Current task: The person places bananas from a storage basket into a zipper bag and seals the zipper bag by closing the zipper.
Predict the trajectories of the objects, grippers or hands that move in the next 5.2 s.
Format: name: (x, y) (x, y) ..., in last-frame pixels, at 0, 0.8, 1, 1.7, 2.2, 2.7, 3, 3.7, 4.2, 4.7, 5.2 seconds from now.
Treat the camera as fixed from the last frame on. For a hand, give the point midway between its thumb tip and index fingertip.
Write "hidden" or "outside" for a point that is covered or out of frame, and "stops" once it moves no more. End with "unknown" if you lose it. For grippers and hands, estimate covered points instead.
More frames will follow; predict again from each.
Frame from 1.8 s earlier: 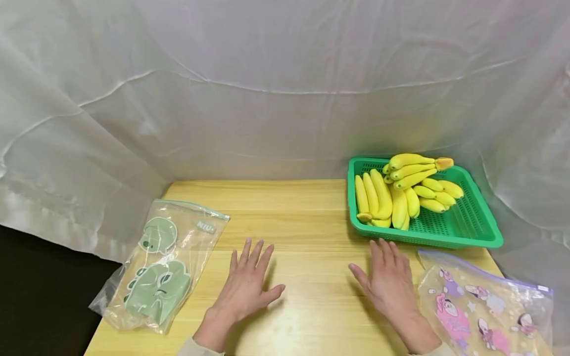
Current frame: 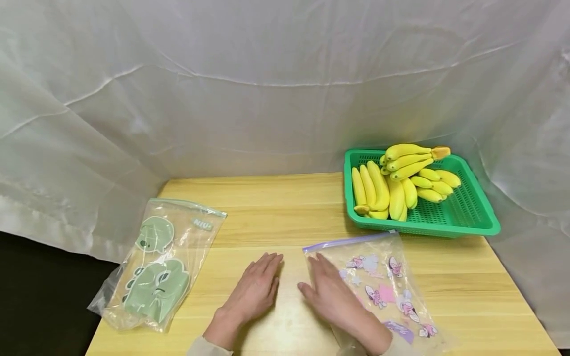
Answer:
clear zipper bag with purple zipper and pink cartoon print: (374, 289) (358, 291) (348, 291) (313, 268) stops
left hand: (283, 268) (331, 286) (323, 292) (309, 301) (307, 295) (281, 282) (260, 269) (267, 256) (267, 259) (267, 242) (275, 240)
right hand: (310, 269) (349, 260) (336, 259) (295, 250) (313, 258) (317, 263) (316, 257) (305, 263) (304, 263) unknown

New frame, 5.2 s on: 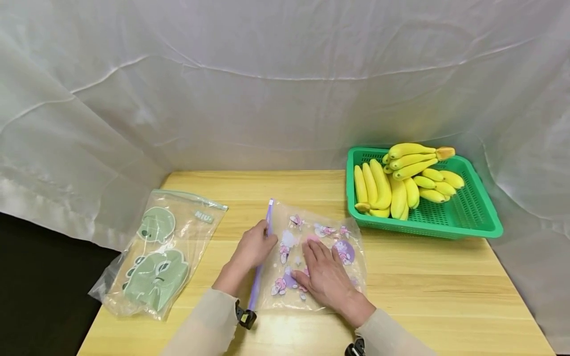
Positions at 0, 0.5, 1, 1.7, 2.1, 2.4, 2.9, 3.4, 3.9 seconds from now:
clear zipper bag with purple zipper and pink cartoon print: (309, 260) (313, 253) (300, 239) (285, 204) (274, 197) (288, 239) stops
left hand: (274, 235) (288, 220) (266, 205) (274, 197) (243, 174) (280, 202) (277, 211) (265, 217) (271, 212)
right hand: (300, 256) (284, 239) (301, 235) (294, 203) (320, 209) (308, 217) (321, 222) (332, 223) (328, 222)

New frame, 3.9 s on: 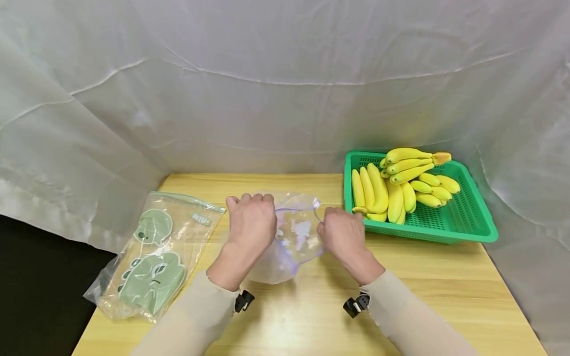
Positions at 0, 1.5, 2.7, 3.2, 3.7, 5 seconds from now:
left hand: (269, 215) (251, 213) (270, 219) (266, 223) (278, 224) (280, 222)
right hand: (326, 225) (339, 242) (346, 234) (339, 230) (332, 234) (369, 174)

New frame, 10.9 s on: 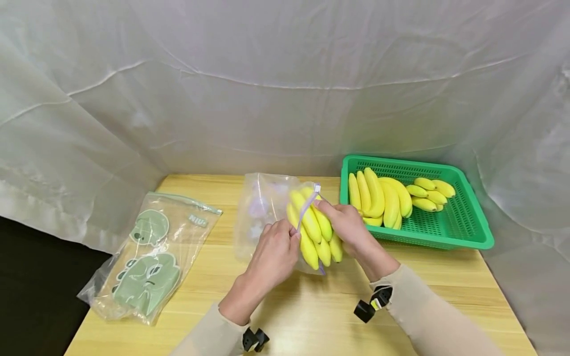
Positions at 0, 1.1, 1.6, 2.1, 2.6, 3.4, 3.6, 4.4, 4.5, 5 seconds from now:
clear zipper bag with purple zipper and pink cartoon print: (274, 220) (289, 208) (295, 228) (295, 232) (299, 232) (303, 241) stops
yellow banana bunch with orange stem: (313, 229) (297, 213) (289, 232) (287, 233) (306, 255) (304, 260) (305, 259) (303, 260) (304, 259) (306, 255)
left hand: (299, 236) (301, 228) (284, 215) (270, 211) (249, 220) (262, 214) (270, 218) (261, 220) (263, 220) (270, 218)
right hand: (319, 211) (300, 215) (292, 222) (331, 240) (328, 192) (343, 216) (341, 214) (328, 212) (326, 210) (332, 206)

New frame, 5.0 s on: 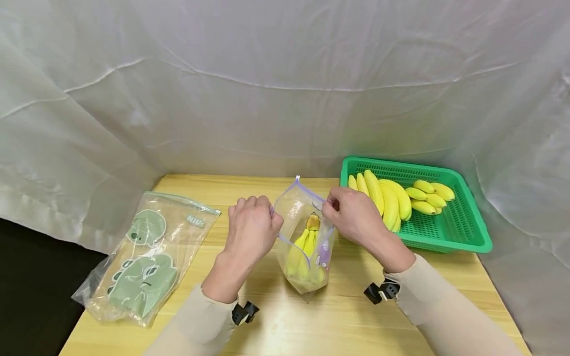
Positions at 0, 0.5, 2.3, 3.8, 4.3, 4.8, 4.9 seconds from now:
yellow banana bunch: (429, 197) (429, 197) (429, 213) hidden (432, 215) (428, 193) (424, 191)
right hand: (332, 207) (346, 201) (442, 212) unknown

